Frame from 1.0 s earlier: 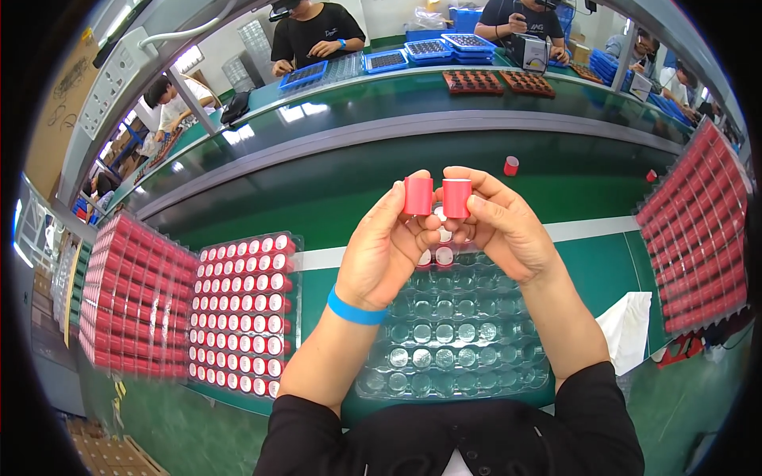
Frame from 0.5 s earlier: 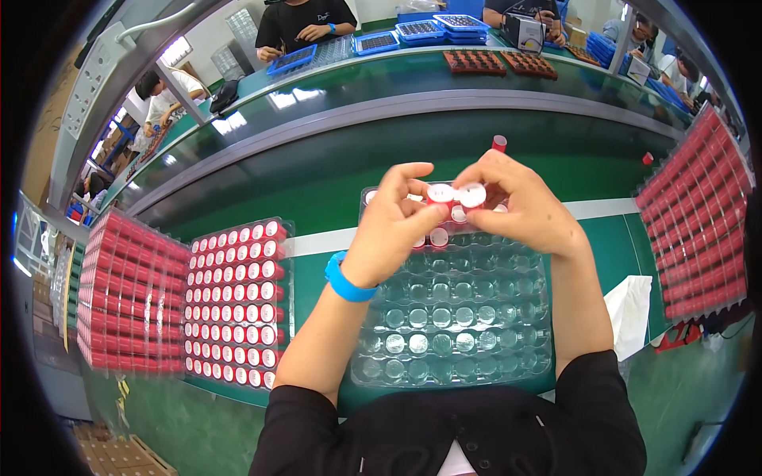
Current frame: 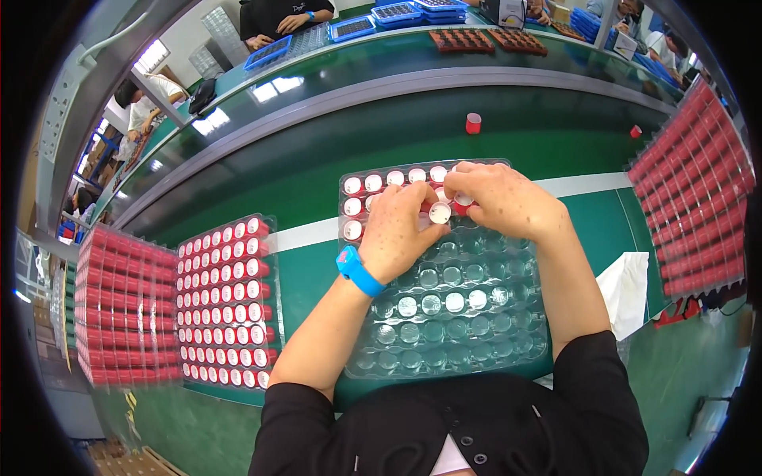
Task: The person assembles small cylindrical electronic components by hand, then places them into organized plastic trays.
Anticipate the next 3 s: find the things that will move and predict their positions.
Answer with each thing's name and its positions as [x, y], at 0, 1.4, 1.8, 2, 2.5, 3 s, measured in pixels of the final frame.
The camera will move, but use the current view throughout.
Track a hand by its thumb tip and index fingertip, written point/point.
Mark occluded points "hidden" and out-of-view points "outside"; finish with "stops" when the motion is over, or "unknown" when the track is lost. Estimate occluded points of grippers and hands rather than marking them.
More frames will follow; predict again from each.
red cylinder with white top: [462, 203] [464, 217] [470, 218] stops
left hand: [443, 227]/[435, 203] [438, 226]/[438, 210] [429, 216]/[436, 203] [427, 214]/[434, 200] [432, 219]/[448, 214] [426, 197]/[428, 181]
right hand: [468, 207]/[460, 194] [476, 213]/[479, 200] [475, 209]/[472, 204] [475, 208]/[469, 203] [475, 210]/[478, 210] [425, 145]/[411, 119]

